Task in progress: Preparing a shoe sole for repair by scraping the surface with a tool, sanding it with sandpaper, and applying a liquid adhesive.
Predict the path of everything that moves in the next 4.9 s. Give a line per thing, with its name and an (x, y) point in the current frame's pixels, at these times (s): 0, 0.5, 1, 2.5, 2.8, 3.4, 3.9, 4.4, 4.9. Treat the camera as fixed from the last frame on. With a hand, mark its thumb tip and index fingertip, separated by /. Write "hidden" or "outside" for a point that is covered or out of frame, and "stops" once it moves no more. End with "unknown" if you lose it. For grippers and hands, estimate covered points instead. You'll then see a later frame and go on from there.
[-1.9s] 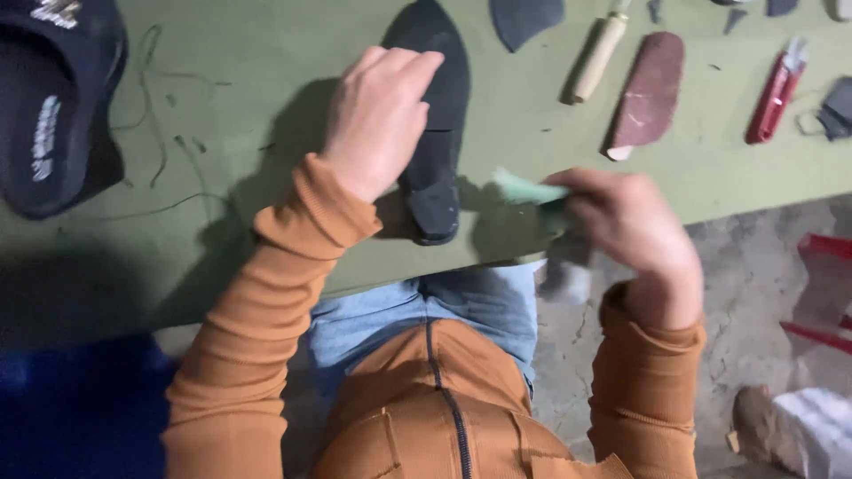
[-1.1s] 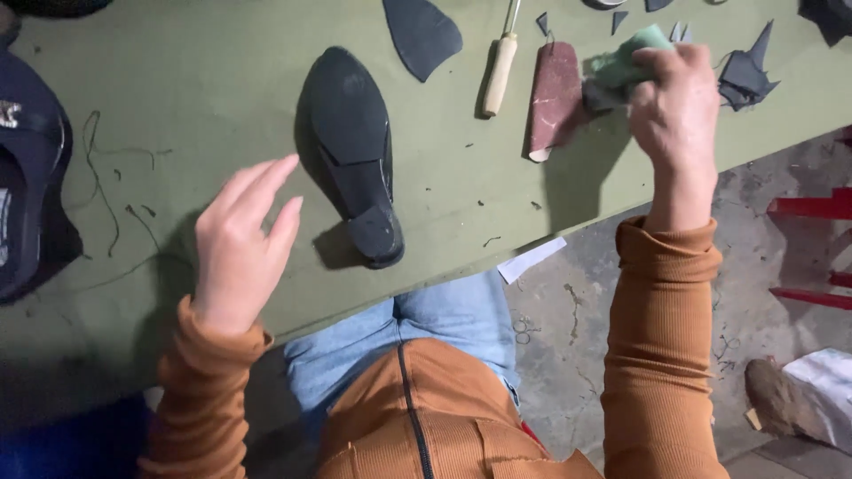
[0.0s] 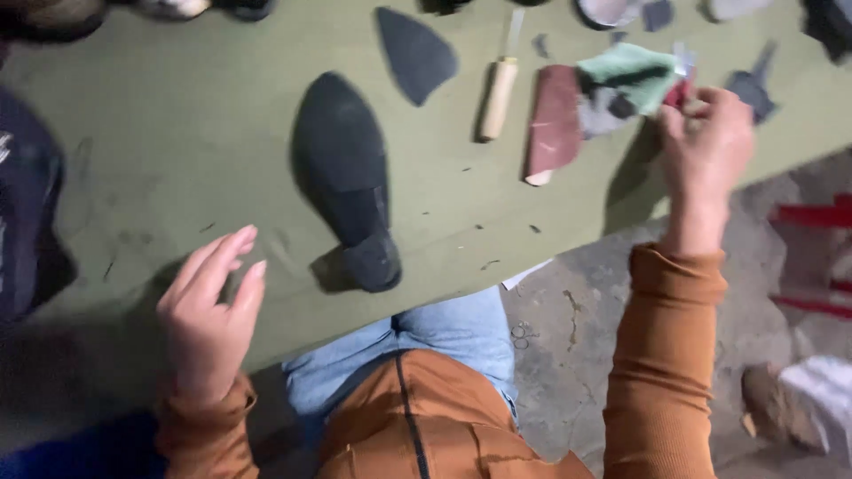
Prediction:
black heeled shoe: (346, 173) (346, 173) (346, 173) (346, 173) (346, 173) (346, 173) (346, 173) (350, 148) (350, 151)
reddish-brown sandpaper: (554, 120) (554, 120) (554, 120) (533, 140) (579, 135) (624, 1) outside (510, 81) (288, 108)
left hand: (250, 259)/(251, 234) (270, 293)/(262, 266) (302, 296)/(303, 273) (308, 242)/(309, 212) (332, 210)/(336, 178) (331, 174)/(349, 140) (333, 179)/(349, 142) (335, 188)/(342, 166) (337, 188)/(347, 174)
right hand: (670, 107)/(700, 97) (467, 131)/(473, 109) (572, 158)/(571, 172) (544, 148)/(553, 150) (584, 145)/(593, 150) outside outside (520, 73)/(513, 27) (313, 88)/(302, 108)

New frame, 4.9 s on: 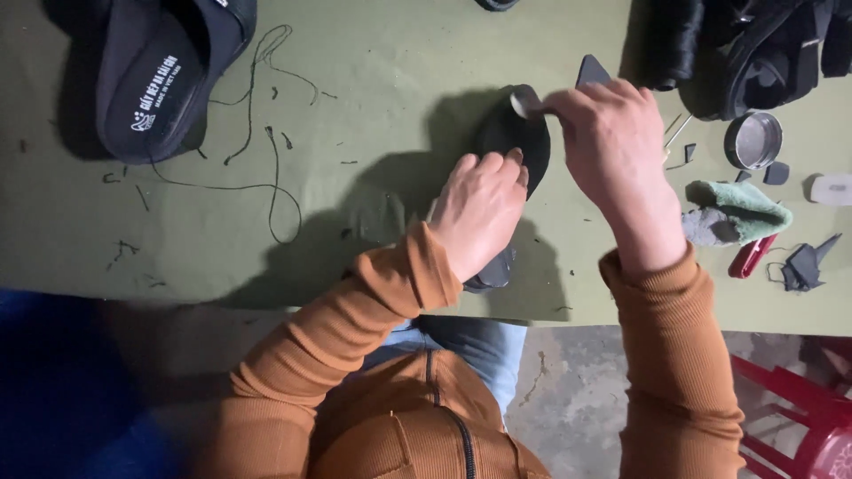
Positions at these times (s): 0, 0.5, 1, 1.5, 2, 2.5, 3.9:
black heeled shoe: (516, 157) (516, 180) (502, 192) (511, 201) (519, 187) (515, 187) (505, 170)
reddish-brown sandpaper: (535, 104) (549, 122) (518, 135) (533, 180) (570, 133) (580, 170) (487, 124)
left hand: (512, 186)/(520, 178) (507, 170)/(522, 167) (447, 162)/(487, 133) (464, 161)/(502, 122) (503, 139)/(514, 159) (490, 143)/(508, 159) (501, 211)/(509, 191)
right hand: (562, 98)/(537, 108) (570, 134)/(560, 130) (550, 130)/(525, 128) (576, 179)/(533, 176) (595, 150)/(583, 126) (603, 187)/(589, 156) (496, 116)/(486, 119)

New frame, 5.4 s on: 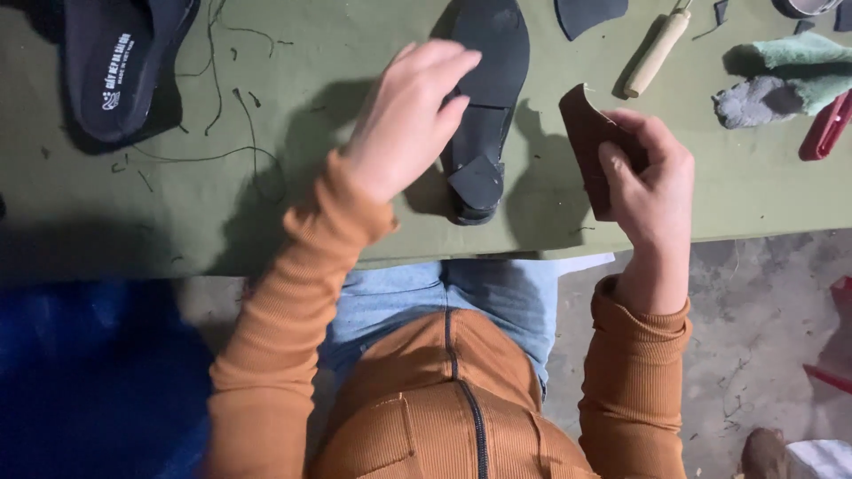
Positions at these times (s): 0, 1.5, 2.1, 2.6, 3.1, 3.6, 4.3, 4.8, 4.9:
reddish-brown sandpaper: (595, 149) (615, 154) (502, 48) (511, 88) (536, 27) (566, 81) (734, 61) stops
wooden-handled awl: (659, 49) (659, 49) (659, 49) (659, 49) (659, 49) (659, 49) (659, 49) (680, 8) (703, 18)
left hand: (461, 100)/(477, 60) (484, 206)/(490, 126) (446, 70)/(477, 19) (454, 73)/(480, 33) (460, 73)/(474, 30) (462, 70)/(476, 30) (466, 72)/(483, 22) stops
right hand: (612, 153)/(603, 120) (639, 162)/(637, 127) (558, 43)/(512, 46) (564, 74)/(527, 80) (575, 18)/outside (566, 99)/(555, 81) (767, 63)/(809, 22) (669, 21)/outside (681, 41)/(714, 3)

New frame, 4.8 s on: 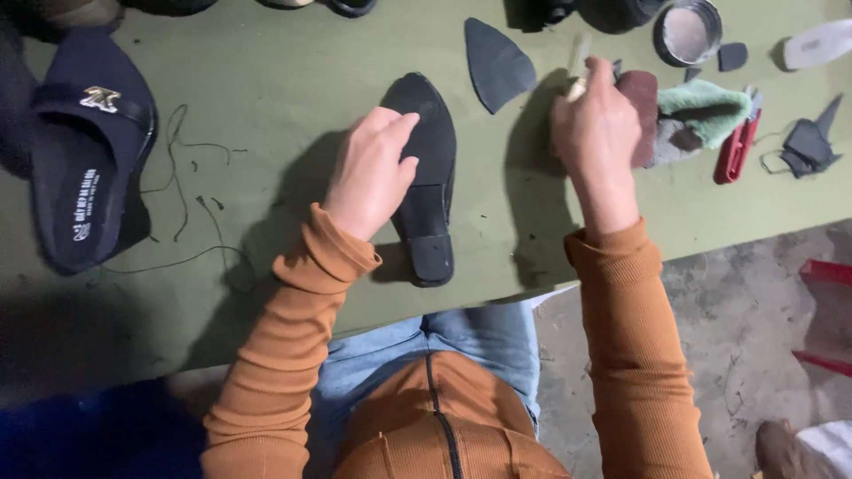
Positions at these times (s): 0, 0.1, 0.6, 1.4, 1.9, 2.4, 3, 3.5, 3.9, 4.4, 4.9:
black heeled shoe: (426, 173) (425, 174) (430, 172) (430, 172) (433, 165) (428, 167) (424, 175) (430, 172) (429, 173) (420, 142) (417, 144)
wooden-handled awl: (576, 82) (595, 92) (509, 138) (488, 99) (479, 90) (494, 122) (500, 167) (570, 236) (595, 161) (341, 41) (308, 49)
left hand: (408, 158)/(414, 117) (407, 158)/(414, 117) (424, 154)/(419, 113) (445, 158)/(423, 107) (419, 140)/(421, 113) (419, 142)/(421, 122) (418, 143)/(416, 122) (450, 163)/(423, 138) (418, 175)/(425, 163) (468, 187)/(440, 145) (462, 181)/(445, 147)
right hand: (573, 90)/(592, 65) (584, 108)/(604, 75) (506, 154)/(506, 120) (498, 103)/(483, 94) (490, 89)/(469, 84) (496, 133)/(483, 124) (514, 170)/(494, 156) (574, 215)/(558, 194) (571, 174)/(547, 142) (329, 56)/(352, 85) (324, 92)/(349, 83)

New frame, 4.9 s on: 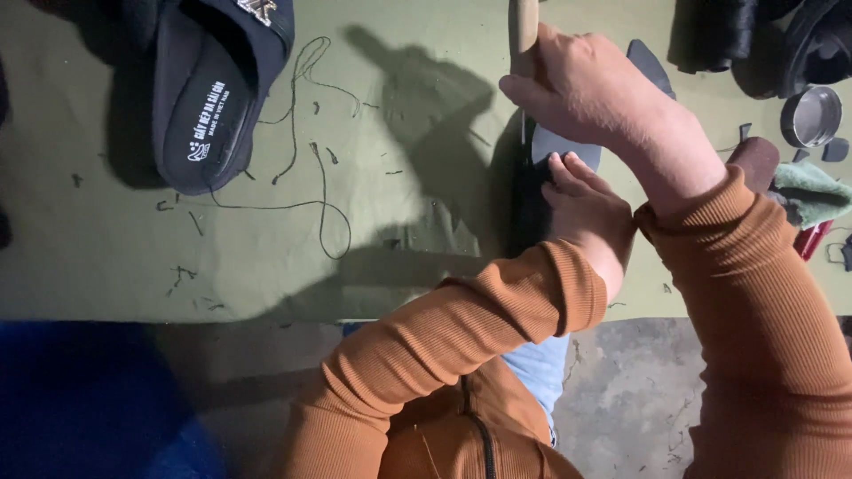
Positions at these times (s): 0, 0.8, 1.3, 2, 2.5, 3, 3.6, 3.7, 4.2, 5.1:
black heeled shoe: (549, 153) (561, 148) (558, 189) (555, 191) (560, 192) (556, 190) (551, 196) (551, 197) (557, 201) (571, 197)
wooden-handled awl: (524, 33) (663, 120) (757, 179) (705, 208) (706, 198) (651, 284) (671, 287) (662, 280) (675, 294) (697, 245)
left hand: (592, 205)/(581, 165) (570, 194)/(567, 197) (544, 166)/(576, 145) (544, 171)/(570, 141) (552, 176)/(574, 145) (543, 167)/(568, 140) (541, 170)/(563, 141) (543, 176)/(564, 143) (547, 187)/(566, 150) (572, 167)/(574, 155)
right hand: (518, 82)/(546, 80) (660, 61)/(653, 78) (704, 160)/(723, 159) (681, 192)/(691, 193) (684, 183)/(696, 183) (627, 260)/(648, 263) (642, 270)/(656, 267) (635, 265)/(651, 262) (641, 273)/(661, 276) (679, 230)/(689, 219)

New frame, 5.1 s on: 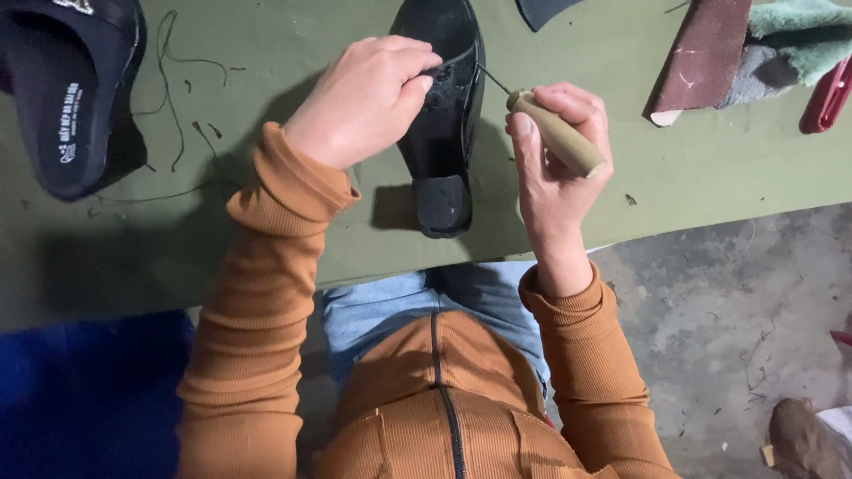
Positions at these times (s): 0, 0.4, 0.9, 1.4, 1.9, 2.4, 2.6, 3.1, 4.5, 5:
black heeled shoe: (442, 113) (437, 112) (435, 109) (438, 110) (441, 102) (450, 91) (453, 89) (450, 97) (457, 99) (457, 102)
wooden-handled awl: (551, 130) (582, 106) (554, 17) (598, 36) (574, 3) outside outside (589, 42) (549, 172) (545, 181)
left hand: (423, 77)/(435, 64) (405, 55)/(388, 81) (405, 65)/(419, 56) (411, 74)/(428, 52) (411, 91)/(432, 59) (411, 82)/(433, 50) (415, 80)/(435, 48) (421, 90)/(439, 57) (436, 96)/(451, 70) (431, 85)/(442, 93)
right hand: (521, 116)/(538, 102) (547, 90)/(577, 74) (515, 3)/outside (556, 9)/(569, 9) outside outside outside (555, 15)/(566, 20) (519, 151)/(540, 148) (516, 165)/(538, 161)

